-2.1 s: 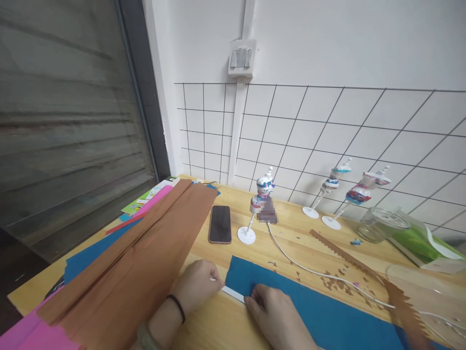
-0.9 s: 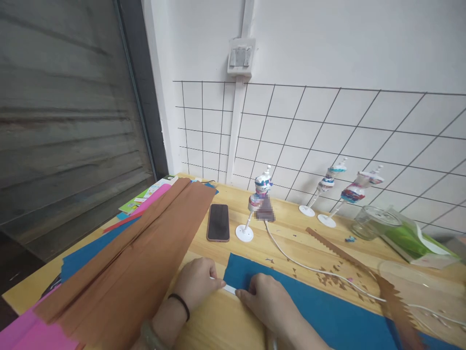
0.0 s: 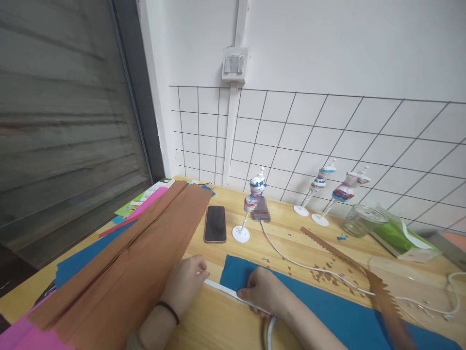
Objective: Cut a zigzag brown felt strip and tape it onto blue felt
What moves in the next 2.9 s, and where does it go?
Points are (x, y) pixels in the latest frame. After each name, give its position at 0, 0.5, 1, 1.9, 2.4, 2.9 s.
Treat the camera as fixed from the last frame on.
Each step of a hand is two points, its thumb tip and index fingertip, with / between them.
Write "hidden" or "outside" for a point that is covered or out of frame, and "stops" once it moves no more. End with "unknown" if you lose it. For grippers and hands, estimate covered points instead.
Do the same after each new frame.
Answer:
white tape roll with unrolled strip: (233, 294) (234, 293) (243, 300) (257, 308) (260, 311) (260, 311)
left hand: (205, 274)/(205, 275) (213, 265)/(215, 269) (234, 288)/(236, 290) (236, 287)/(237, 296) stops
right hand: (244, 294)/(251, 304) (244, 295)/(252, 305) (252, 297)/(256, 307) (281, 325)/(277, 326) unknown

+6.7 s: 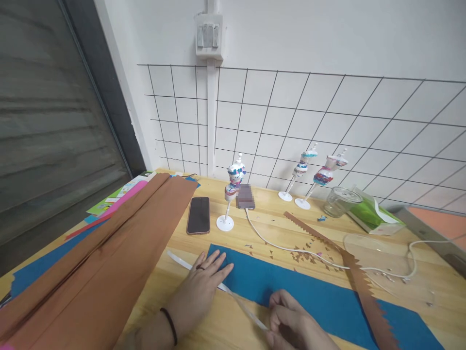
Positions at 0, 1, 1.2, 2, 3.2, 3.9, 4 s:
white tape roll with unrolled strip: (251, 315) (243, 300) (243, 298) (244, 299) (246, 300) (255, 304) (257, 305)
left hand: (208, 281)/(234, 267) (203, 268)/(193, 276) (205, 270)/(194, 275) (203, 275)/(190, 282) (201, 276)/(191, 282) (224, 301)/(239, 286) (234, 312)/(251, 294)
right hand: (271, 333)/(277, 343) (261, 320)/(274, 328) (262, 314)/(275, 324) (270, 302)/(282, 317) (273, 301)/(282, 317) (274, 302)/(275, 315) (274, 303)/(275, 315)

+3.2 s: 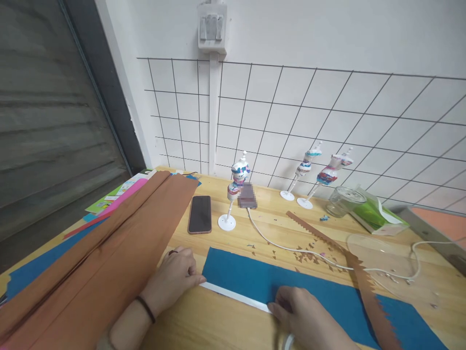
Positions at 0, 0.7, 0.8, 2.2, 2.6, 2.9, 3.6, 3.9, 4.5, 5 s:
white tape roll with unrolled strip: (249, 301) (258, 305) (260, 307) hidden hidden hidden (303, 327) (301, 322) (297, 317) (299, 317)
left hand: (203, 276)/(193, 283) (227, 302)/(242, 287) (237, 314)/(254, 296) outside/(278, 314) outside/(275, 313) outside/(275, 313) outside/(278, 311) outside/(279, 312) outside/(271, 309) outside/(270, 310)

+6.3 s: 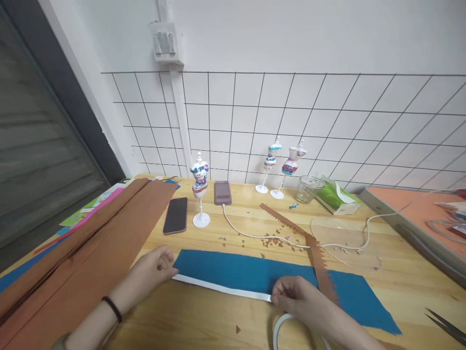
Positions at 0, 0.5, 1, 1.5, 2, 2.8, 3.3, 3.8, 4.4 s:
left hand: (177, 269)/(172, 265) (217, 302)/(220, 274) (238, 344)/(241, 291) (238, 348)/(241, 292) (238, 349)/(240, 292) (234, 327)/(240, 292) (222, 335)/(225, 284) (223, 330)/(230, 284) (191, 312)/(200, 278)
right hand: (277, 300)/(275, 305) (278, 300)/(275, 305) (278, 300)/(276, 306) (275, 298)/(274, 301) (277, 294)/(279, 301) (282, 296)/(282, 304) (280, 298)/(282, 296) (280, 297)/(282, 299) (282, 296)/(283, 304)

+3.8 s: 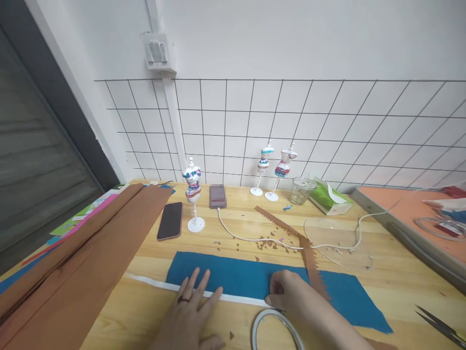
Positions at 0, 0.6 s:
left hand: (217, 337)/(223, 289) (184, 319)/(194, 284)

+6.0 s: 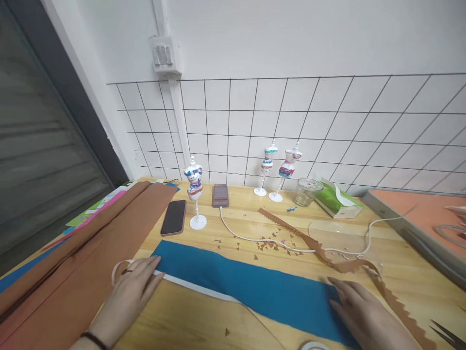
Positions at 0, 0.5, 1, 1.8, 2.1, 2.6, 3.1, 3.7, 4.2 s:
white tape roll with unrolled strip: (244, 305) (244, 305) (249, 302) (255, 313) (255, 316) (252, 308) (250, 310) (247, 304) (243, 310)
left hand: (162, 274)/(163, 259) (157, 262)/(150, 258) (236, 345)/(240, 287) unknown
right hand: (332, 302)/(325, 285) (334, 286)/(329, 274) (271, 320)/(276, 330) (273, 328)/(275, 337) (271, 332)/(275, 340) (269, 320)/(280, 331) (264, 320)/(280, 328) (268, 323)/(281, 337) (260, 323)/(277, 332)

